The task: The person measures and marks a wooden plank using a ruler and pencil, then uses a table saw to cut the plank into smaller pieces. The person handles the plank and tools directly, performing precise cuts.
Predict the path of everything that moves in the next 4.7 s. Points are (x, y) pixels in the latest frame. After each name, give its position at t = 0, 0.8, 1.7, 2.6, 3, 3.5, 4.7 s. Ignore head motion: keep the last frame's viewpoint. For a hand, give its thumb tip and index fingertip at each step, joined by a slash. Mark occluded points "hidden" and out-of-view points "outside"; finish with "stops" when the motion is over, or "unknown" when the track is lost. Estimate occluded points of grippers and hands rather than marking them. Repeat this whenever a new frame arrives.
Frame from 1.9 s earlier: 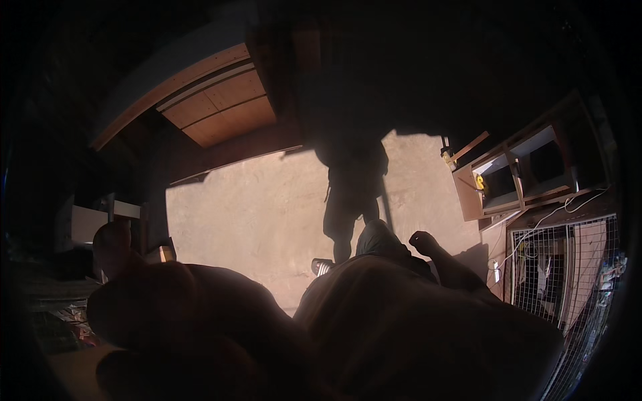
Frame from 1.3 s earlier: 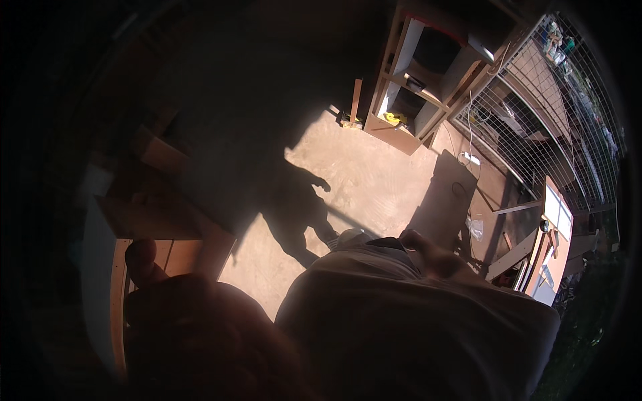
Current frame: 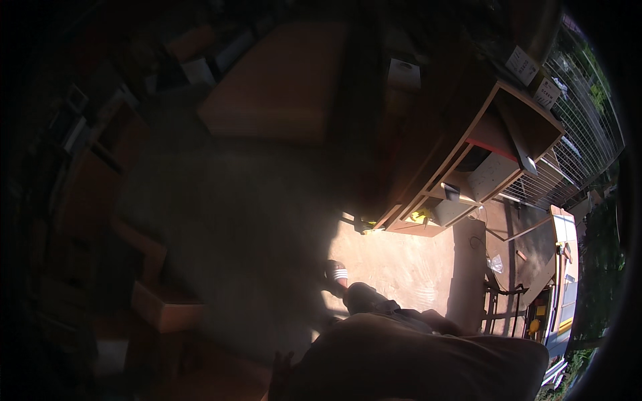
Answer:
left hand: (281, 346)/(288, 345) (195, 176)/(210, 172) (245, 138)/(253, 146) (224, 198)/(226, 213) (157, 178)/(167, 169) (306, 216)/(325, 215) (252, 245)/(258, 248)
right hand: (415, 312)/(420, 317) (303, 131)/(272, 143) (296, 99)/(294, 103) (211, 130)/(211, 140) (205, 187)/(205, 187) (203, 214)/(205, 217) (193, 185)/(195, 185)

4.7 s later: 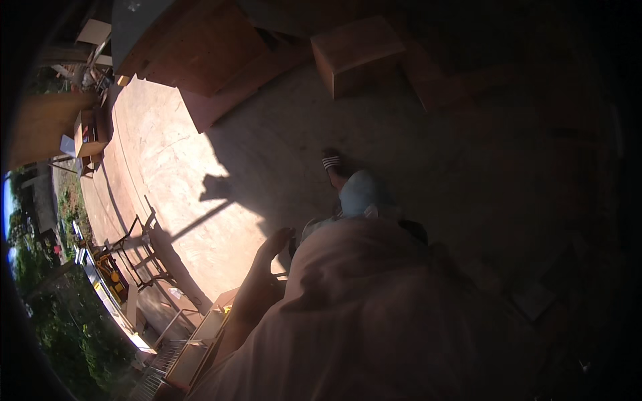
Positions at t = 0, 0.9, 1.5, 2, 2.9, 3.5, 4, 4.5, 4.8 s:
thin white edging strip: (439, 175) (439, 175) (430, 162) (348, 189) (145, 239) (98, 166) (85, 150) (73, 133) (68, 125)
left hand: (290, 232)/(290, 227) (353, 277)/(329, 268) (360, 273)/(336, 261) (319, 199)/(316, 188) (133, 181)/(135, 171) (100, 174)/(102, 169) (84, 161)/(85, 151) (68, 125)/(70, 119) (74, 98)/(77, 95)
right hand: (425, 235)/(426, 233) (421, 195)/(425, 197) (422, 178)/(425, 173) (384, 228)/(371, 214) (120, 169)/(118, 168) (92, 167)/(91, 164) (81, 154)/(79, 153) (77, 109)/(79, 106) (71, 93)/(71, 92)

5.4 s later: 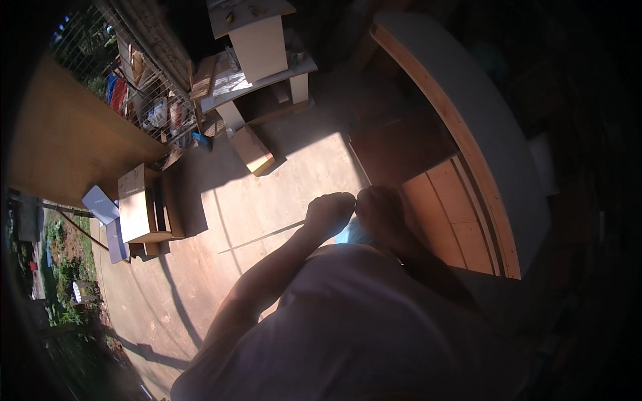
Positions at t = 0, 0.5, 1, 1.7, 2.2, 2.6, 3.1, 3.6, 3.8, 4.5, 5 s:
thin white edging strip: (283, 230) (289, 129) (333, 82) (370, 49) (367, 43) (373, 39) (371, 38) (373, 43) stops
left hand: (349, 206)/(349, 207) (349, 115)/(349, 116) (394, 52)/(399, 56) (371, 24)/(372, 28) (380, 28)/(381, 30) (387, 30)/(391, 32) (388, 26)/(390, 31) (386, 27)/(388, 31) (385, 26)/(387, 30) (385, 28)/(384, 30) (379, 28)/(380, 31)
right hand: (362, 204)/(364, 204) (356, 109)/(358, 107) (399, 54)/(404, 50) (366, 57)/(371, 55) (361, 51)/(364, 55) (363, 41)/(365, 47) (367, 45)/(368, 49) (373, 51)/(374, 54) (376, 50)/(377, 54) stops

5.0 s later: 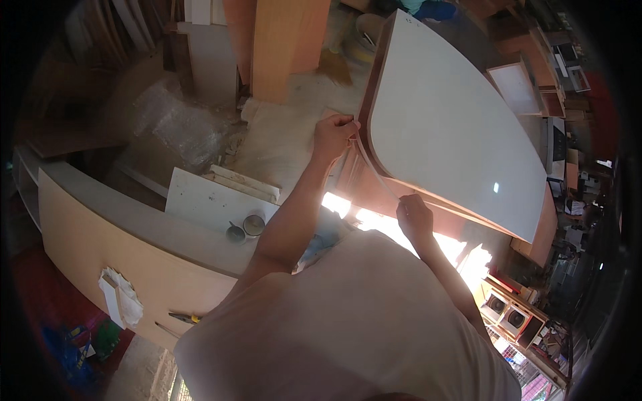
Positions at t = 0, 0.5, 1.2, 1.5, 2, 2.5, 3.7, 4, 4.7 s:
thin white edging strip: (388, 187) (385, 177) (379, 174) (376, 168) (378, 172) (377, 171) (380, 172) stops
left hand: (357, 123)/(356, 121) (364, 106)/(363, 104) (358, 102)/(356, 102) (353, 100)/(352, 100) (359, 101)/(358, 99) (360, 99)/(359, 99) (363, 105)/(364, 103) stops
right hand: (400, 202)/(402, 201) (396, 184)/(399, 191) (391, 183)/(395, 187) (385, 176)/(392, 182) (392, 178)/(396, 182) (389, 176)/(394, 178) (390, 175)/(397, 177) stops

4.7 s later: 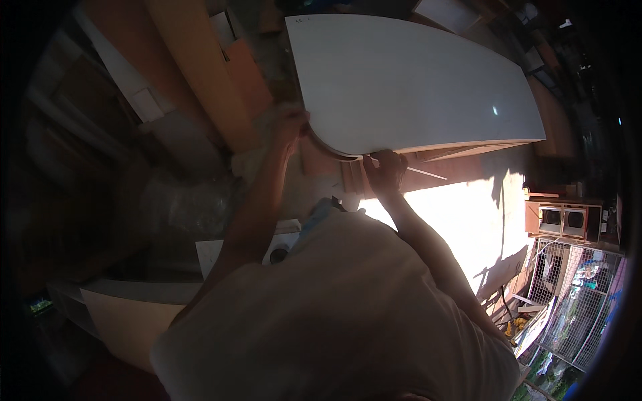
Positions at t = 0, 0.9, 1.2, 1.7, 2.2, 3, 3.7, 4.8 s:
thin white edging strip: (357, 158) (348, 159) (348, 159) (348, 159) (348, 158) (348, 159) (349, 158) (347, 167)
left hand: (307, 113)/(309, 112) (296, 112)/(298, 111) (296, 111)/(296, 111) (296, 112)/(298, 112) (295, 111)/(298, 110) (294, 112)/(297, 109) (296, 111)/(297, 109) (308, 219)/(303, 214)

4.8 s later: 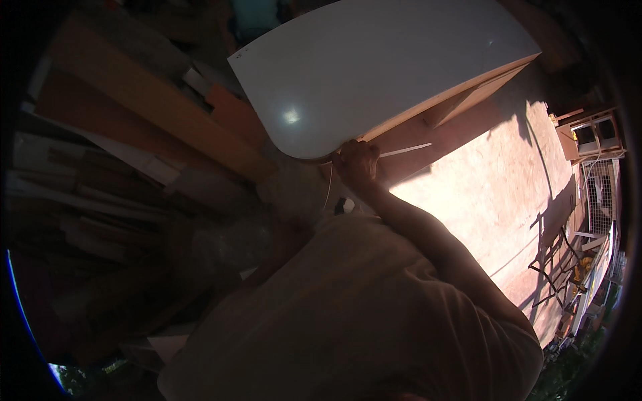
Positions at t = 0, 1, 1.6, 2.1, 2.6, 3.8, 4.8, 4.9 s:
thin white edging strip: (331, 172) (449, 161) (506, 163) (529, 165) (565, 187) (602, 227) (596, 257) (596, 257)
short white edging offcut: hidden (452, 291) (475, 274) (505, 270) (526, 258) (602, 257) (603, 263) (603, 263)
left hand: (310, 233)/(306, 230) (425, 166)/(424, 167) (458, 166)/(455, 165) (528, 153)/(528, 152) (565, 178)/(563, 177) (604, 217)/(603, 218) (597, 246)/(597, 256) (597, 246)/(597, 255)
right hand: (336, 155)/(343, 154) (461, 251)/(461, 247) (489, 274)/(489, 276) (523, 266)/(522, 268) (540, 260)/(538, 260) (609, 254)/(611, 252) (594, 258)/(594, 265) (594, 256)/(595, 263)

